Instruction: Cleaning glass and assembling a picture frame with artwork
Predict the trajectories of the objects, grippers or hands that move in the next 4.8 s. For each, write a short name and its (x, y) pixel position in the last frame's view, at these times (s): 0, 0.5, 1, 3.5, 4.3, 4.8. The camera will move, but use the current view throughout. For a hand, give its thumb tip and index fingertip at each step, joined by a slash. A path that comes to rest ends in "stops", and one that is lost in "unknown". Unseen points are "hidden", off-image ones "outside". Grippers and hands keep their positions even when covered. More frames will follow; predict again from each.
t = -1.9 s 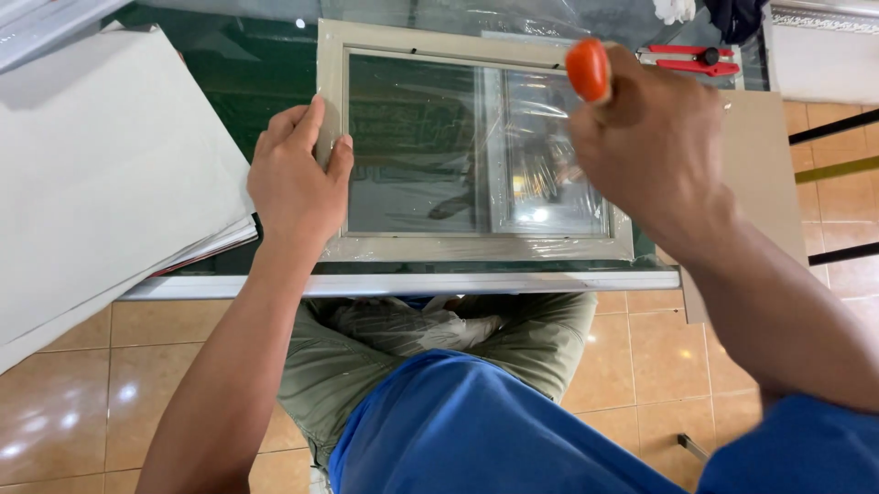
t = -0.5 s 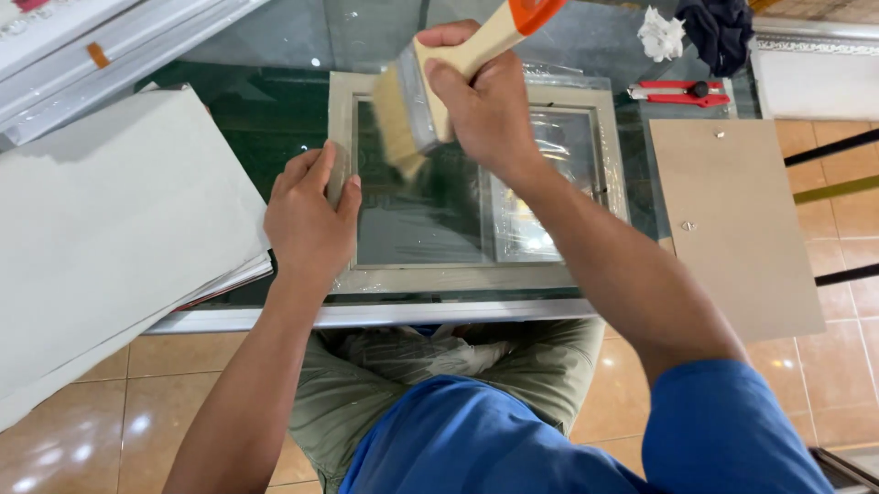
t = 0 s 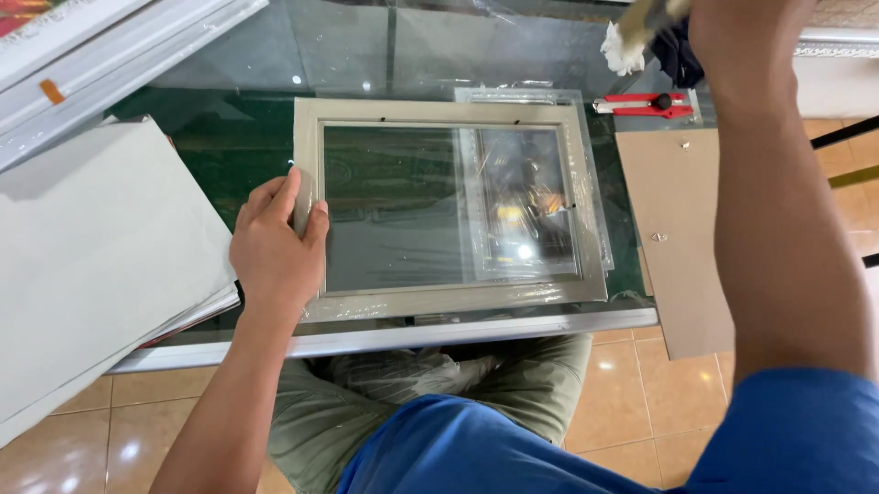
wide paintbrush with orange-tipped handle: (651, 16) (573, 17) (574, 68) stops
white artwork sheet: (89, 268) (89, 268) (89, 268) hidden (446, 221) (448, 215)
right hand: (677, 14)/(671, 18) outside (578, 134)/(576, 138) (576, 213)/(584, 209) (575, 215)/(585, 211) (574, 210)/(582, 205)

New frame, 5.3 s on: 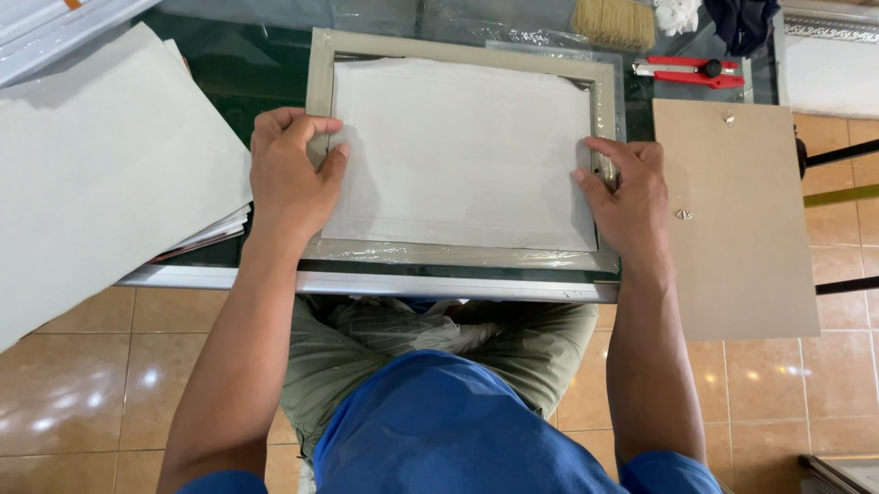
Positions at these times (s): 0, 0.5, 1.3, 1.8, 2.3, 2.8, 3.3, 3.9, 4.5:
clear plastic film: hidden hidden hidden hidden hidden hidden (455, 15) (484, 14) (438, 72)
left hand: (340, 152)/(338, 133) (329, 155)/(339, 133) (326, 151)/(334, 135) (329, 151)/(338, 134) (330, 151)/(339, 134) (335, 139)/(311, 108) outside (369, 7)/outside (321, 49)/(325, 9)
right hand: (580, 176)/(587, 147) (585, 173)/(582, 149) (600, 171)/(602, 129) (599, 171)/(596, 137) (600, 171)/(597, 137) (596, 160)/(601, 129) (568, 15)/(596, 2) outside (543, 172)/(556, 172)

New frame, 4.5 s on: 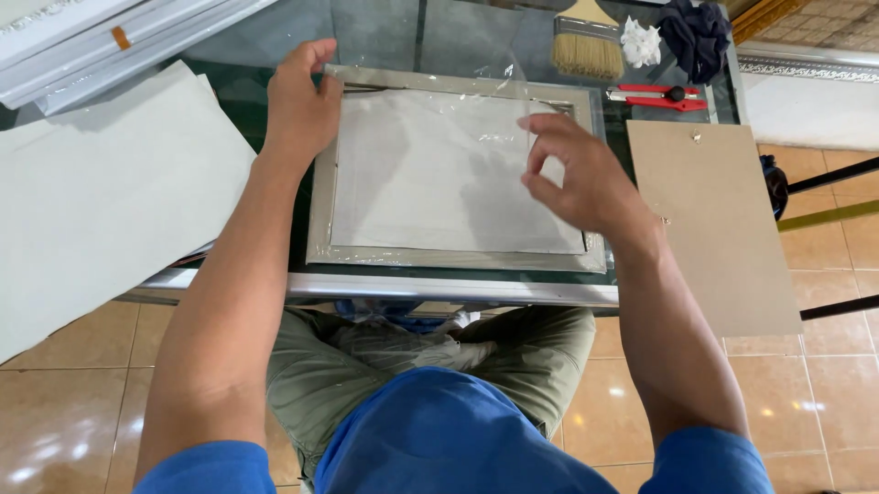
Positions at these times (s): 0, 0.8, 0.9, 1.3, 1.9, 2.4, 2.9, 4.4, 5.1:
clear plastic film: (433, 96) (486, 183) (480, 188) (460, 174) (456, 172) (455, 168) (463, 169) (458, 166) (455, 164)
left hand: (328, 80)/(332, 46) (434, 162)/(459, 150) (423, 169)/(443, 168) (396, 216)/(415, 196) (423, 264)/(424, 229) (456, 264)/(432, 201) (447, 158)/(411, 100) (432, 258)/(428, 234) (420, 259)/(425, 236)
right hand: (530, 180)/(542, 179) (554, 192)/(545, 190) (542, 206)/(538, 206) (489, 264)/(495, 212) (489, 271)/(486, 233) (478, 265)/(487, 216) (489, 158)/(511, 109) (510, 262)/(520, 238) (725, 303)/(785, 310)

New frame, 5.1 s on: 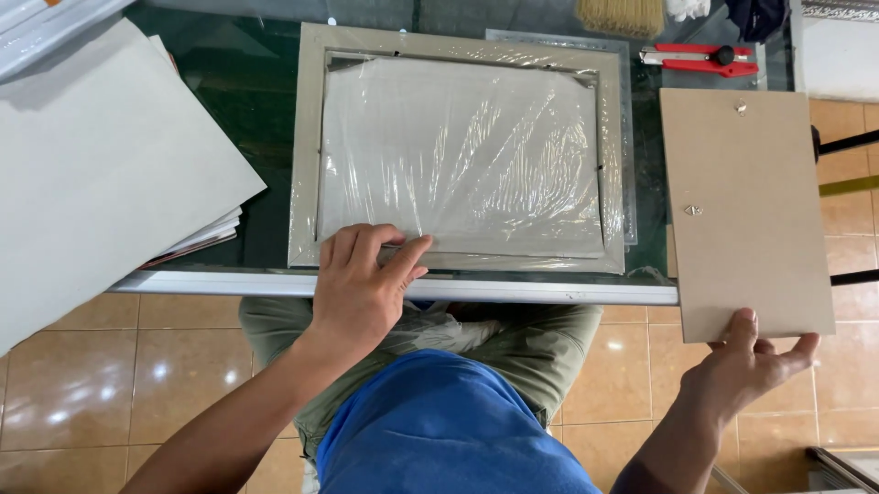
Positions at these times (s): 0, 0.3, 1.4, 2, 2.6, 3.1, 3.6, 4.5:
brown backing board with metal hangers: (746, 211) (754, 222) (463, 152) (459, 147) (459, 144) (457, 147) (461, 152) (466, 153)
left hand: (419, 262)/(425, 238) (421, 262)/(424, 241) (429, 262)/(426, 239) (430, 266)/(429, 243) (426, 265)/(424, 244) (426, 263)/(425, 239) (420, 253)/(370, 185) (417, 264)/(386, 202)
right hand: (750, 316)/(816, 328) (777, 330)/(783, 333) (599, 155)/(599, 117) (554, 189)/(581, 151) (501, 238)/(493, 209) (494, 244)/(496, 210) (512, 262)/(531, 202) (518, 274)/(538, 215)

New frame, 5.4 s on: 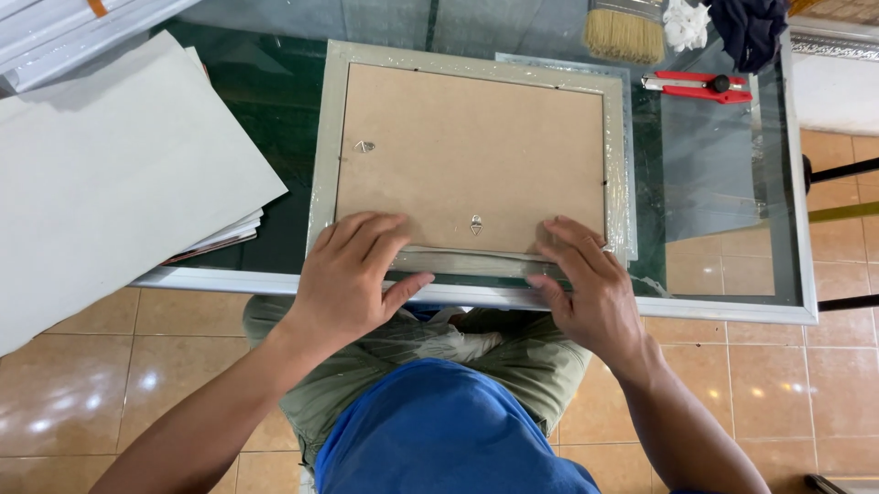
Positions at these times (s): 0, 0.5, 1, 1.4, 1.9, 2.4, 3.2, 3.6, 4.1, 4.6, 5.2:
left hand: (430, 271)/(413, 233) (407, 232)/(407, 206) (420, 239)/(410, 202) (421, 240)/(409, 201) (422, 239)/(411, 200) (421, 237)/(405, 193) (378, 201)/(360, 158) (380, 200)/(360, 160) (398, 74)/(400, 52) (409, 72)/(411, 75) (410, 71)/(410, 76)
right hand: (524, 271)/(534, 242) (538, 251)/(551, 221) (536, 255)/(552, 218) (536, 251)/(555, 216) (544, 246)/(555, 216) (547, 243)/(558, 212) (567, 233)/(585, 191) (569, 228)/(586, 187) (574, 137)/(573, 108) (567, 97)/(567, 91) (570, 95)/(566, 91)

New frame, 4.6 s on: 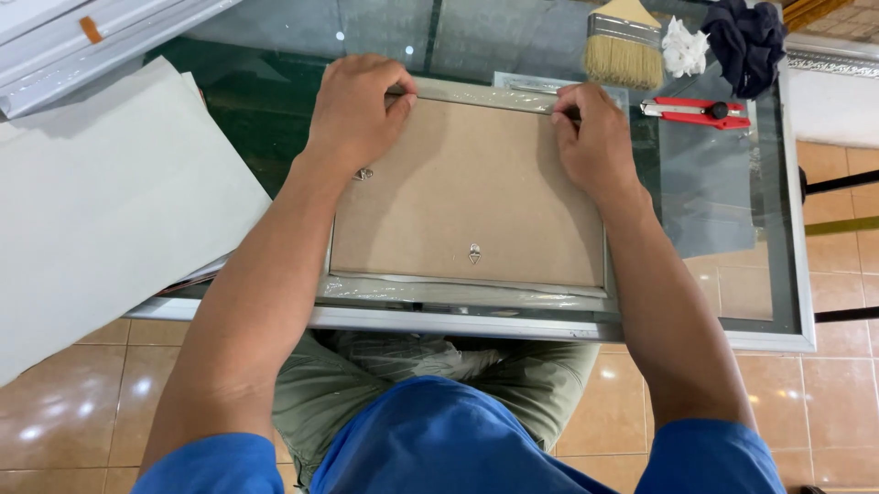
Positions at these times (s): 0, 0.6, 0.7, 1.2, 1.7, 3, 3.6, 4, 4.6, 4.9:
left hand: (403, 95)/(405, 98) (404, 95)/(404, 99) (403, 94)/(403, 99) (405, 94)/(404, 97) (404, 93)/(404, 97) (404, 92)/(405, 98) (403, 94)/(405, 101) (394, 103)/(396, 102) (392, 274)/(383, 271) (390, 269)/(380, 266)
right hand: (561, 119)/(561, 113) (564, 116)/(560, 113) (565, 117)/(561, 112) (565, 117)/(562, 113) (564, 117)/(562, 114) (566, 118)/(562, 114) (567, 117)/(563, 115) (566, 136)/(563, 129) (543, 278)/(546, 277) (544, 273)/(547, 275)

